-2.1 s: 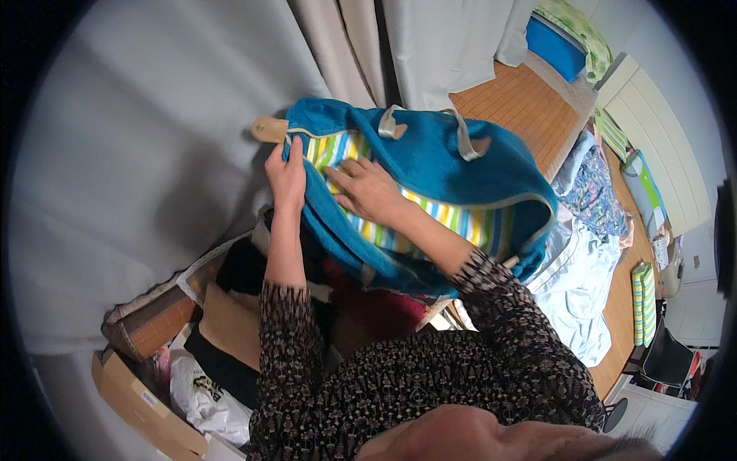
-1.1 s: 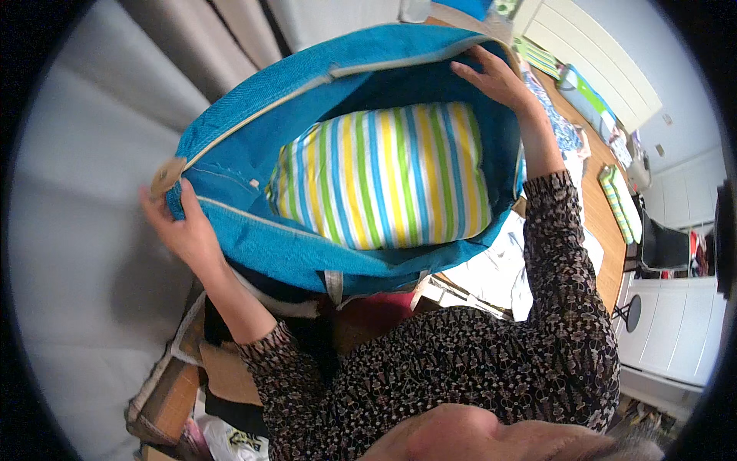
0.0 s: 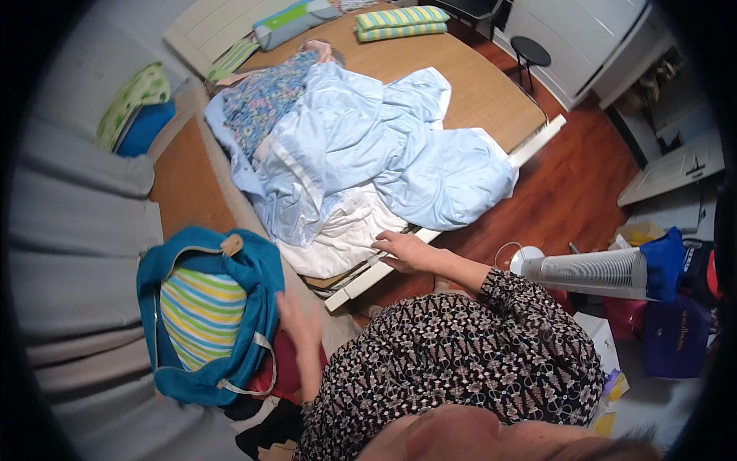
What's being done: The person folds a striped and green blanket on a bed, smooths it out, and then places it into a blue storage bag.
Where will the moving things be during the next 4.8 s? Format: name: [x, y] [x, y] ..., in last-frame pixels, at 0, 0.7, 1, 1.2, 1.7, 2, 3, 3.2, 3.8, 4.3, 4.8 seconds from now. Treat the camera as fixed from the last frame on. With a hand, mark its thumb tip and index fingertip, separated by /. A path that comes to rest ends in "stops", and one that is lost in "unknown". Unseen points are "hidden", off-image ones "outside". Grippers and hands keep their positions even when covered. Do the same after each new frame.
left hand: [310, 304]/[286, 289] [428, 229]/[424, 218] [461, 207]/[458, 199] [479, 192]/[475, 187] [507, 168]/[503, 166] [527, 149]/[524, 148] [522, 109]/[518, 107] [519, 102]/[515, 99] [504, 100]/[497, 96] [504, 126]/[496, 124] [483, 142]/[473, 142]
right hand: [381, 260]/[372, 246] [478, 224]/[476, 218] [500, 211]/[498, 206] [511, 198]/[509, 194] [528, 177]/[525, 174] [556, 169]/[554, 167] [543, 104]/[541, 105] [543, 96]/[539, 98] [529, 99]/[525, 99] [512, 108]/[508, 108] [471, 83]/[469, 88]

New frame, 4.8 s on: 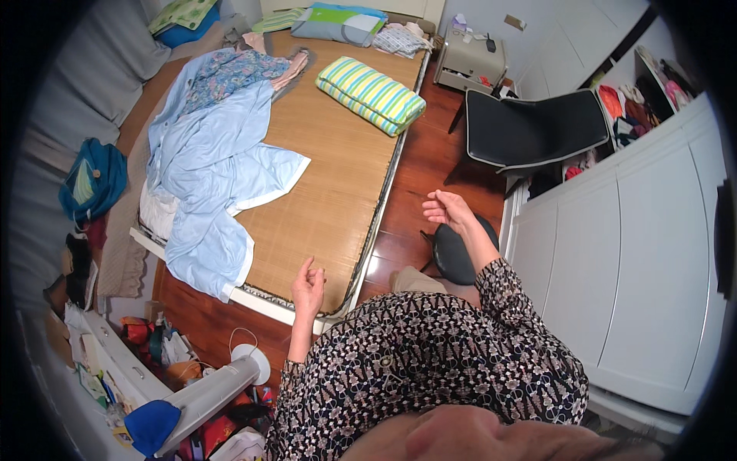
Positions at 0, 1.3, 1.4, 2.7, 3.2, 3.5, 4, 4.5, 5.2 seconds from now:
striped folded blanket: [370, 95] [381, 131] [366, 153] [248, 393] [221, 433] [213, 430] [166, 376] [146, 328] [109, 257]
left hand: [320, 273]/[311, 259] [344, 330]/[334, 321] [347, 321]/[336, 312] [248, 415]/[242, 394] [229, 447]/[216, 430] [232, 451]/[215, 430] [177, 417]/[164, 394] [111, 346]/[103, 330] [95, 297]/[96, 291]
right hand: [436, 190]/[428, 197] [392, 180]/[394, 168] [383, 210]/[383, 194] [249, 419]/[240, 405] [256, 425]/[233, 406] [232, 428]/[198, 438] [184, 388]/[169, 384] [146, 334]/[145, 318] [106, 265]/[106, 252]

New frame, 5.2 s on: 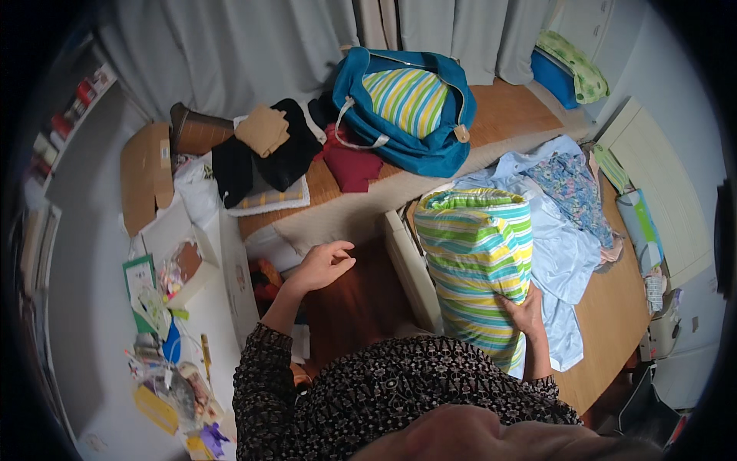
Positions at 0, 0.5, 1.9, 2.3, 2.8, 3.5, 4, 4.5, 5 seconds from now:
blue storage bag: [403, 112] [403, 112] [398, 128] [406, 135] [416, 122] [395, 94] [399, 105] [405, 129] [405, 129]
striped folded blanket: [478, 271] [449, 181] [398, 109] [399, 108] [390, 101] [405, 103] [421, 98] [447, 83] [454, 81]
left hand: [350, 260]/[350, 246] [339, 132]/[338, 118] [312, 112]/[314, 113] [331, 95]/[330, 90] [337, 69]/[337, 70] [353, 31]/[352, 34] [360, 35]/[358, 35] [400, 84]/[399, 69] [465, 92]/[469, 68]
right hand: [500, 295]/[506, 278] [473, 204]/[477, 191] [393, 81]/[404, 79] [394, 78]/[406, 79] [371, 82]/[390, 71] [380, 75]/[389, 67] [394, 60]/[400, 52] [503, 78]/[506, 72] [464, 103]/[470, 96]

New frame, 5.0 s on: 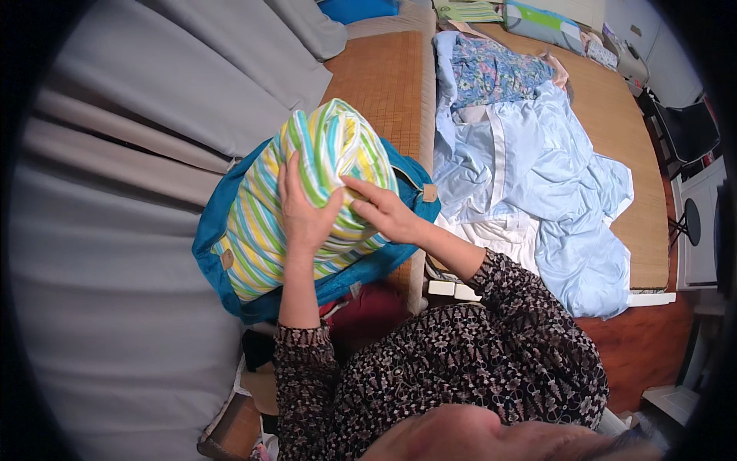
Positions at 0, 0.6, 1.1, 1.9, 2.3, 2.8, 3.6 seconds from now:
blue storage bag: [311, 236] [310, 234] [298, 213] [275, 214] [267, 212] [243, 215] [296, 198]
striped folded blanket: [311, 196] [308, 204] [289, 221] [278, 202] [302, 199] [306, 198] [303, 191]
left hand: [337, 190]/[297, 152] [320, 214]/[300, 174] [354, 179]/[338, 147] [191, 233]/[177, 214] [167, 215]/[163, 211] [142, 207]/[144, 202] [258, 226]/[243, 211]
right hand: [357, 208]/[344, 180] [363, 154]/[364, 150] [319, 96]/[326, 96] [264, 210]/[256, 183] [239, 222]/[239, 193] [221, 263]/[219, 243] [287, 193]/[285, 169]

